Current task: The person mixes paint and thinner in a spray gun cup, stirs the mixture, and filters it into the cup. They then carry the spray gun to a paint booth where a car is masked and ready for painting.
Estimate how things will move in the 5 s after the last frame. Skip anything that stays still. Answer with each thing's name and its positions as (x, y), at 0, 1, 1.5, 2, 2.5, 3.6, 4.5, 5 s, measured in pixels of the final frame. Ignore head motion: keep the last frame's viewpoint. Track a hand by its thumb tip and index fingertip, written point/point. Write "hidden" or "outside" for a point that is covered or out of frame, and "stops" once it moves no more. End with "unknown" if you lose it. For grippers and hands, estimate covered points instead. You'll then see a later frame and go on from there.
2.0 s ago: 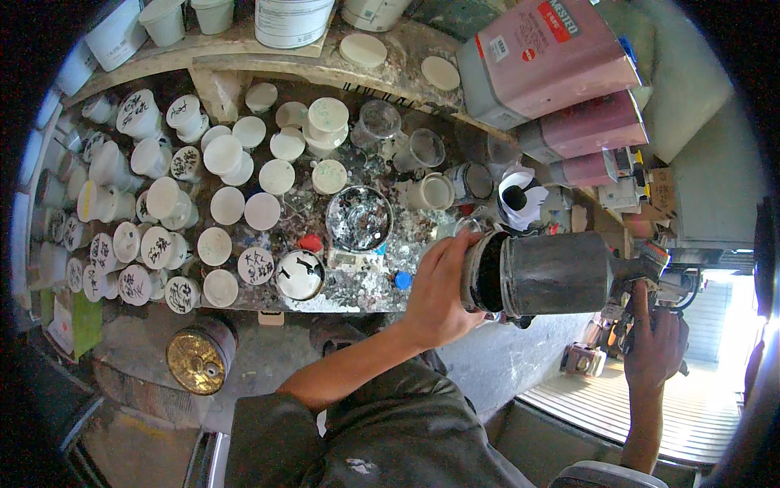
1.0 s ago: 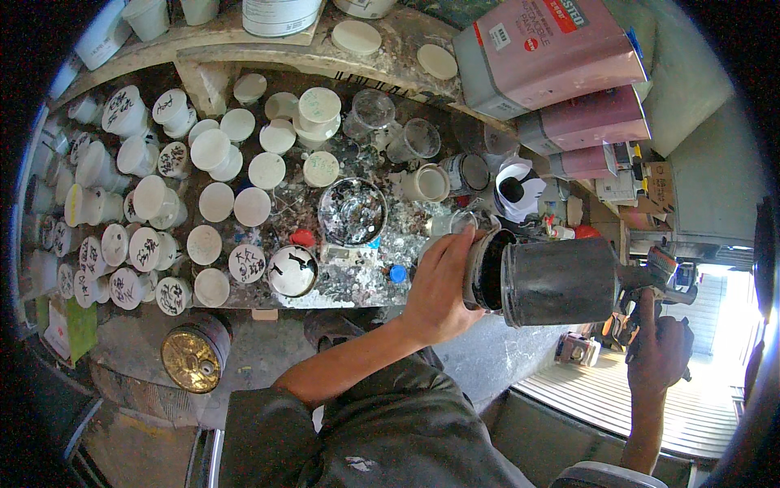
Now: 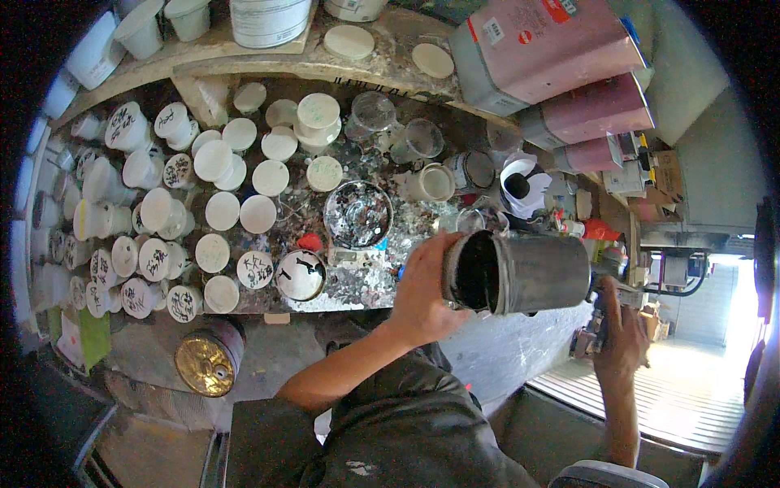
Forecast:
spray gun with metal cup: (567, 276) (533, 369) (550, 321) (535, 326) (524, 330) (529, 325) (559, 319) (562, 315)
plastic cup of black paint: (463, 271) (375, 224) stops
white plastic cup: hidden (543, 276) (543, 276) (539, 290) (592, 318) (541, 281) (540, 273) (540, 273)
round spray gun cup lid: hidden (447, 274) (447, 274) (447, 274) (447, 274) (447, 274) (447, 274) (422, 270)
left hand: (469, 302)/(451, 231) (342, 255)/(291, 235) (519, 298)/(525, 264) (519, 299)/(525, 270) (563, 328)/(588, 307) (527, 290)/(530, 260) (462, 307)/(465, 281) (425, 288)/(427, 244)
right hand: (606, 319)/(609, 280) (509, 381)/(513, 376) (534, 337)/(538, 332) (528, 340)/(531, 333) (525, 342)/(532, 332) (522, 344)/(525, 337) (544, 339)/(549, 331) (546, 336)/(552, 329)

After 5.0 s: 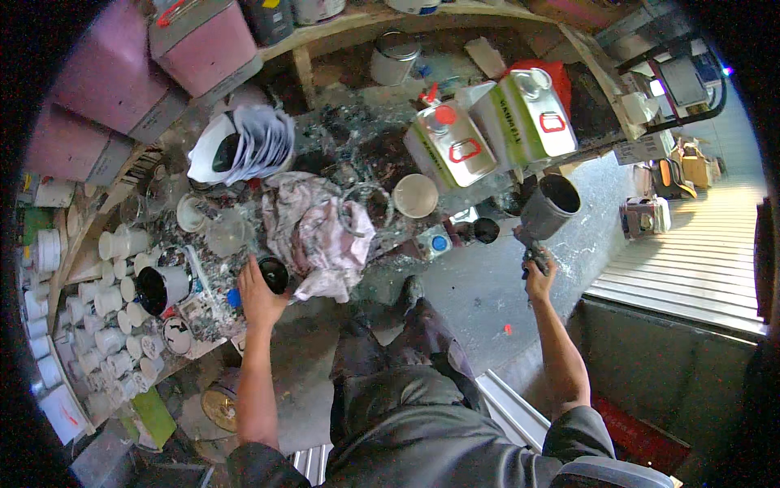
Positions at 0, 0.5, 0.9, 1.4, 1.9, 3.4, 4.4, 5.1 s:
spray gun with metal cup: (542, 220) (507, 228) (492, 268) (504, 258) (518, 297) (541, 269) (463, 293) (512, 270)
round spray gun cup lid: (272, 276) (350, 330) (519, 270) (545, 243) (565, 287) (521, 259) (487, 302) (252, 315)
left hand: (288, 290)/(251, 253) (368, 344)/(316, 311) (513, 299)/(530, 220) (551, 256)/(560, 212) (570, 308)/(587, 265) (375, 373)/(361, 351) (496, 303)/(480, 268) (224, 321)/(229, 300)
right hand: (528, 260)/(536, 245) (507, 264)/(511, 243) (517, 287)/(513, 257) (527, 294)/(520, 264) (548, 310)/(533, 289) (562, 294)/(559, 278) (488, 333)/(488, 287) (528, 306)/(532, 285)

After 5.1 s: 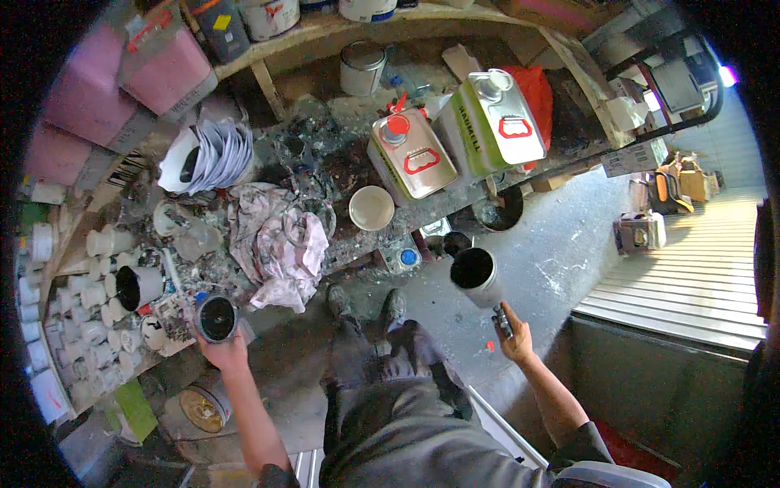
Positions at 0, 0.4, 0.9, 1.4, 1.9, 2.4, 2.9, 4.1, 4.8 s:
spray gun with metal cup: (484, 287) (496, 271) (494, 251) (499, 283) (478, 271) (461, 284) (462, 286) (491, 264) (514, 254)
white plastic cup: (372, 209) (372, 209) (372, 209) (372, 209) (377, 215) (458, 245) (522, 237) (367, 216) (368, 206)
round spray gun cup lid: (217, 318) (219, 294) stops
left hand: (193, 322)/(199, 303) (200, 308)/(204, 304) (241, 319)/(225, 312) (393, 251)/(341, 230) (383, 225)/(348, 208) (441, 275)/(413, 231) (474, 261)/(479, 224) (380, 229)/(347, 209) (300, 311)/(262, 297)
right hand: (499, 325)/(504, 303) (517, 301)/(515, 287) (528, 279)/(529, 255) (505, 319)/(510, 299) (478, 296)/(481, 281) (475, 302)/(478, 279) (473, 305)/(477, 280) (483, 300)/(487, 288) (499, 296)/(509, 279)

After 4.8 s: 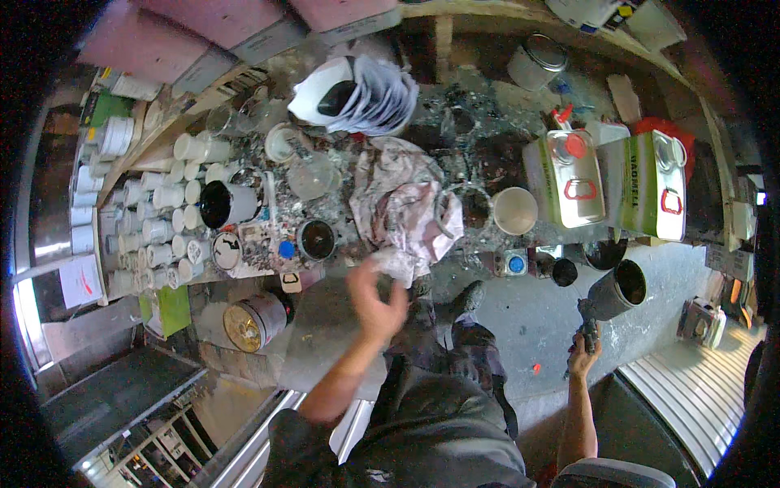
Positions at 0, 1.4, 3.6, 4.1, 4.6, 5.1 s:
spray gun with metal cup: (606, 301) (567, 307) (622, 335) (585, 341) (538, 367) (523, 311)
round spray gun cup lid: (317, 239) (584, 296) (623, 311) (574, 322) (569, 391) (508, 318)
left hand: (403, 284)/(370, 258) (583, 332)/(595, 270) (391, 361)/(386, 340) (409, 352)/(407, 328) (557, 420)/(604, 356) (494, 305)/(517, 278)
right hand: (577, 335)/(591, 322) (563, 369)/(577, 334) (619, 356)/(622, 350) (593, 370)/(597, 363) (551, 394)/(557, 361) (523, 356)/(550, 325)

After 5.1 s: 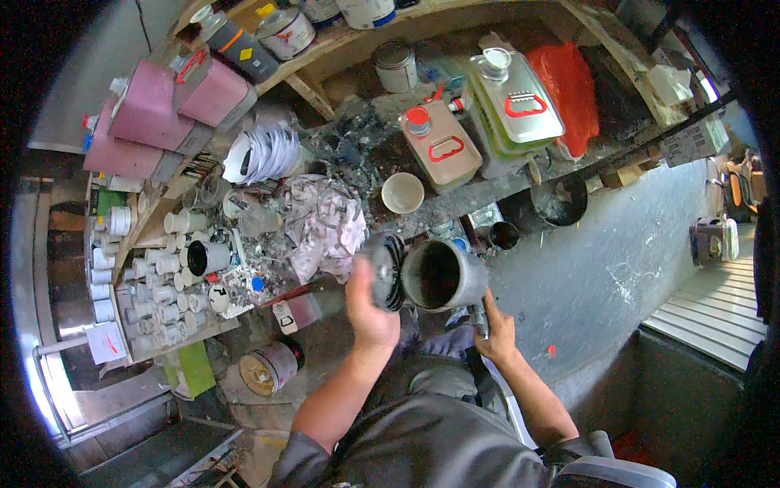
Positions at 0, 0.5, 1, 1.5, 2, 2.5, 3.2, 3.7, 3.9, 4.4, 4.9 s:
spray gun with metal cup: (456, 281) (543, 261) (565, 238) (563, 251) (545, 255) (541, 260) (550, 258) (521, 284) (509, 278) (507, 283) (506, 287)
white plastic cup: (402, 194) (402, 194) (402, 194) (402, 194) (402, 194) (402, 194) (405, 204) (450, 242) (476, 241) (504, 231) (504, 238)
round spray gun cup lid: (385, 273) (273, 288) (286, 271) (275, 268) stops
left hand: (351, 260)/(381, 238) (249, 285)/(267, 268) (263, 277)/(270, 274) (306, 279)/(288, 264) (382, 301)/(368, 276) (428, 233)/(380, 202) (428, 219)/(378, 192) (457, 272)/(411, 219) (471, 271)/(438, 220) (482, 263)/(483, 227) (484, 267)/(481, 230)
right hand: (476, 325)/(486, 285) (512, 302)/(524, 285) (540, 289)/(555, 268) (542, 297)/(556, 277) (543, 299)/(553, 278) (569, 298)/(565, 281) (579, 296)/(576, 273) (521, 308)/(523, 291) (515, 300)/(517, 280) stops

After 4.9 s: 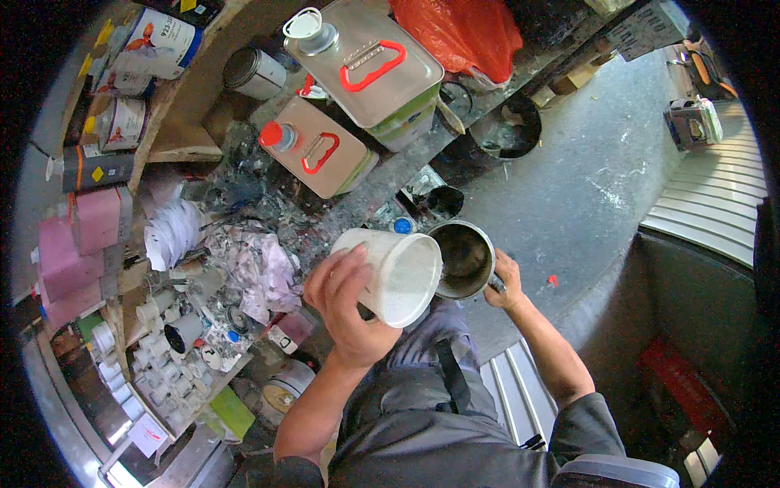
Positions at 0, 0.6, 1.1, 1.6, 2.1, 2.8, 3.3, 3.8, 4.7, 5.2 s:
spray gun with metal cup: (463, 262) (510, 223) (526, 213) (507, 236) (393, 292) (466, 284) (509, 285) (636, 248) (617, 207) (541, 233)
white plastic cup: (389, 274) (314, 219) (316, 212) stops
round spray gun cup lid: (238, 319) (238, 319) (238, 319) (247, 312) (259, 342) (392, 321) (462, 290) (608, 252) (607, 174) (531, 196)
left hand: (402, 284)/(366, 264) (346, 220)/(300, 214) (344, 307)/(314, 288) (263, 321)/(228, 303) (280, 366)/(229, 297) (395, 362)/(415, 266) (459, 331)/(495, 233) (365, 357)/(357, 335) (349, 358)/(342, 338) (372, 330)/(363, 297)
right hand: (480, 279)/(476, 253) (501, 272)/(505, 253) (517, 266)/(527, 241) (500, 290)/(507, 261) (452, 323)/(421, 292) (500, 326)/(491, 288) (552, 323)/(538, 292) (658, 256)/(661, 237) (619, 243)/(624, 229) (554, 297)/(553, 274)

